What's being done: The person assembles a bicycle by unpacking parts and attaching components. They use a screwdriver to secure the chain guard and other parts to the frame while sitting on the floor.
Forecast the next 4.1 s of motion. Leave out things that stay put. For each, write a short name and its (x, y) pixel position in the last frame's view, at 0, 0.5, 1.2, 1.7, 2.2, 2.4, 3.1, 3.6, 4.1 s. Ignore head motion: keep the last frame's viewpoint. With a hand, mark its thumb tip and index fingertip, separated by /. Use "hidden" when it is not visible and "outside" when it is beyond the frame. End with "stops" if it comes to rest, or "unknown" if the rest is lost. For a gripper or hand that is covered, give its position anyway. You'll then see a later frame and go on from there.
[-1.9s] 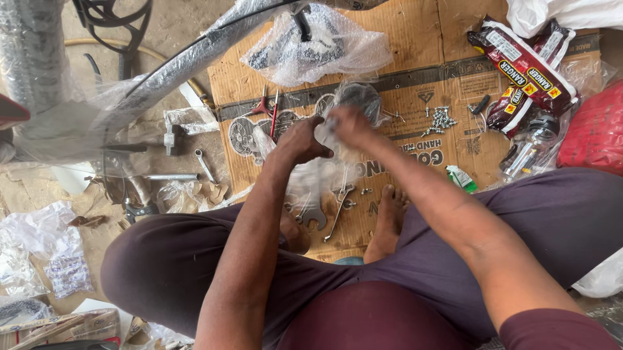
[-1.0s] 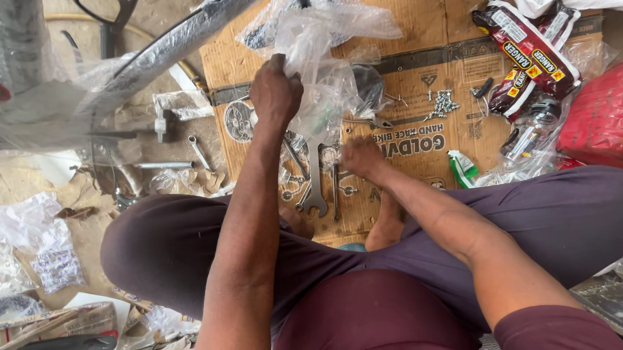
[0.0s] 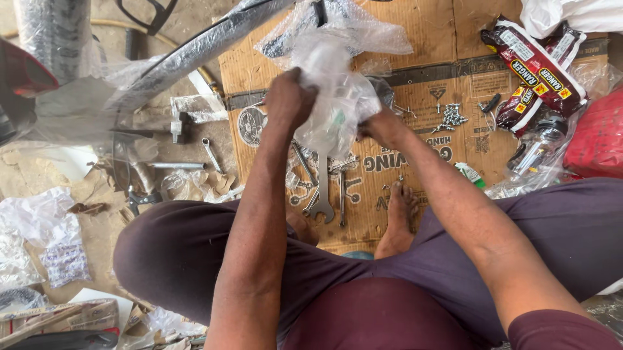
clear plastic bag: (333, 92) (324, 43) (204, 132) (238, 127) (277, 132) (282, 123) (276, 90) (195, 49) (262, 93)
long clear plastic wrapper strip: (230, 194) (230, 194) (230, 194) (230, 194) (230, 194) (250, 186) hidden hidden hidden
left hand: (313, 87)/(304, 80) (318, 87)/(287, 28) (194, 157)/(173, 130) (219, 146)/(213, 137) (244, 143)/(243, 134) (256, 138)/(251, 129) (301, 131)/(286, 86) (221, 62)/(214, 47) (254, 121)/(261, 122)
right hand: (348, 112)/(345, 113) (314, 63)/(323, 71) (293, 155)/(273, 142) (295, 156)/(303, 158) (307, 146)/(309, 138) (302, 185)/(301, 171) (284, 97)/(282, 92) (272, 90)/(270, 88) (286, 77)/(283, 84)

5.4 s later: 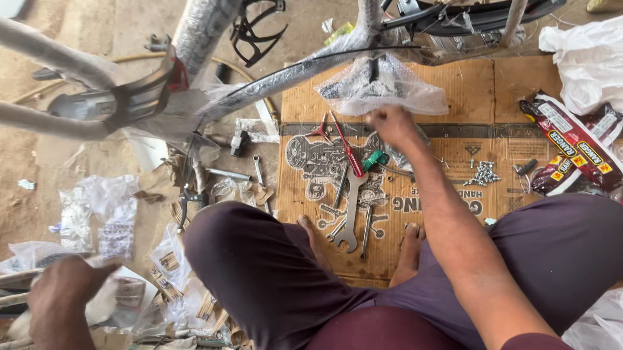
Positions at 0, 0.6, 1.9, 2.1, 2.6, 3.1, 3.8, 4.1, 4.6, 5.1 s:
clear plastic bag: (100, 297) (153, 227) stops
red-handled screwdriver: (351, 156) (358, 147) (414, 154) (413, 152) (384, 152) (363, 174) stops
large flat steel wrench: (351, 209) (351, 209) (409, 191) (426, 186) (433, 183) (433, 183) (433, 183) (426, 189) (398, 197) (398, 199)
round black part in plastic wrap: (411, 141) (411, 141) (411, 141) (411, 141) (408, 143) (399, 147) (495, 171) stops
green-handled screwdriver: (375, 159) (375, 159) (375, 159) (375, 159) (375, 159) (375, 159) (385, 172) stops
left hand: (124, 260)/(90, 268) (321, 155)/(319, 144) (350, 150)/(346, 146) (356, 151)/(354, 145) (347, 152)/(343, 144) (351, 149)/(347, 142) (355, 147)/(353, 135) (353, 149)/(352, 137) (362, 153)/(361, 141) (366, 155)/(366, 144)
right hand: (366, 119)/(371, 122) (371, 174)/(367, 171) (447, 176)/(444, 172) (467, 169)/(471, 162) (388, 168)/(401, 153) (418, 143)/(415, 140) (396, 187)/(393, 165) (397, 197)/(396, 180) (409, 206)/(416, 198) (473, 179)/(506, 158)

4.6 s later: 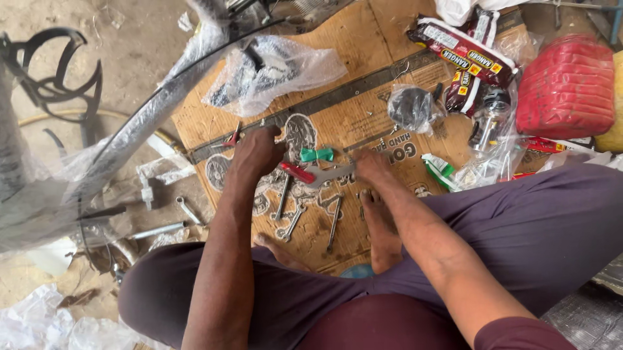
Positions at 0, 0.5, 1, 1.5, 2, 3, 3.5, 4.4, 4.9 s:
large flat steel wrench: (339, 172) (341, 184) stops
round black part in plastic wrap: (412, 107) (411, 104) (386, 97) (332, 126) (362, 155) stops
wrapped bicycle frame: (151, 115) (151, 115) (151, 115) (151, 115) (159, 108) (186, 136) (196, 138) (238, 198) (235, 198)
left hand: (285, 147)/(278, 135) (290, 146)/(285, 135) (287, 147)/(283, 134) (266, 106)/(252, 92) (256, 101)/(241, 92) (296, 152)/(295, 162) (295, 146)/(293, 159) (115, 256)/(136, 261) (87, 254)/(110, 256)
right hand: (354, 172)/(356, 161) (397, 122)/(416, 91) (382, 99)/(386, 102) (331, 93)/(335, 95) outside (383, 44)/(381, 44) (380, 32)/(394, 39) (403, 220)/(404, 209) (406, 236)/(403, 215)

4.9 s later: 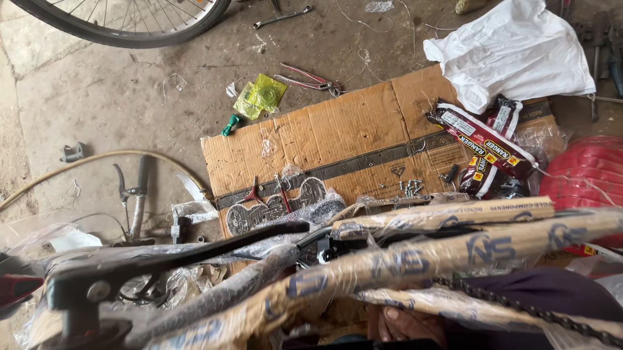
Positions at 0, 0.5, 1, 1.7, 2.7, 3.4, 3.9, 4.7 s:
wrapped bicycle frame: (243, 251) (231, 255) (181, 202) (187, 194) (196, 186) stops
small metal bolt: hidden hidden hidden (291, 146) (276, 189) (321, 190) (339, 178) (321, 190)
left hand: (109, 294)/(127, 296) (234, 213)/(243, 220) (298, 166)/(298, 176) (292, 152)/(294, 145) (271, 184)/(279, 182) (317, 188)/(322, 189) (333, 178)/(346, 185) (316, 194)/(326, 200)
right hand: (397, 321)/(397, 298) (385, 274)/(391, 268) (345, 111)/(344, 102) (394, 81)/(387, 94) (291, 169)/(291, 156) (326, 192)/(319, 186) (342, 174)/(339, 171) (330, 191)/(328, 188)

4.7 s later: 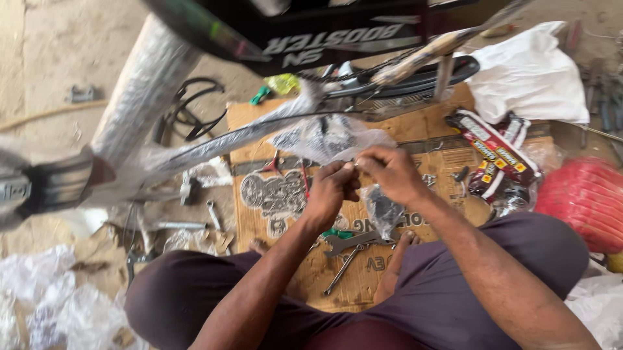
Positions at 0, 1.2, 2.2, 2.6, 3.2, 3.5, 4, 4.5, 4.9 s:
small metal bolt: (353, 163) (360, 158) (352, 188) (362, 163) (399, 151) (421, 155) (501, 131) (436, 134) (426, 153)
left hand: (350, 166)/(357, 174) (357, 156)/(364, 166) (345, 184)/(349, 194) (368, 164)/(372, 174) (396, 143)/(407, 150) (408, 153)/(415, 160) (490, 131)/(488, 125) (433, 133)/(437, 126) (422, 155)/(417, 151)
right hand: (362, 166)/(360, 163) (366, 154)/(364, 155) (361, 191)/(355, 182) (370, 162)/(365, 163) (398, 157)/(398, 146) (427, 162)/(426, 150) outside (490, 144)/(490, 137) (445, 185)/(451, 176)

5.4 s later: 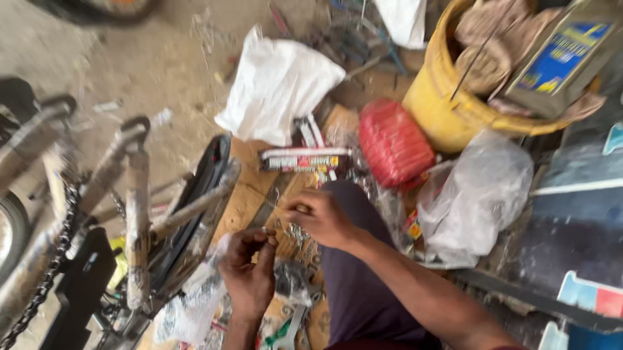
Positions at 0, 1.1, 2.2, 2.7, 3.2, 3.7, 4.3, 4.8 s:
small metal bolt: (272, 235) (265, 214) (229, 250) (237, 299) (247, 326) (258, 340) (260, 327) (284, 286)
cream grease jar: hidden (488, 26) (521, 60) (280, 178) (307, 182) (338, 182) stops
dirty pinkish rag: (496, 29) (487, 56) (493, 16) hidden hidden hidden hidden hidden
left hand: (269, 239)/(266, 237) (260, 219)/(255, 214) (223, 252)/(217, 248) (235, 307)/(232, 302) (247, 330)/(243, 327) (258, 346)/(254, 345) (261, 331)/(258, 328) (282, 296)/(280, 292)
right hand: (286, 215)/(289, 211) (487, 68)/(495, 73) (502, 106)/(519, 102) (294, 182)/(294, 180) (313, 184)/(316, 185) (344, 188)/(346, 183) (345, 193)/(343, 180) (339, 195)/(340, 184)

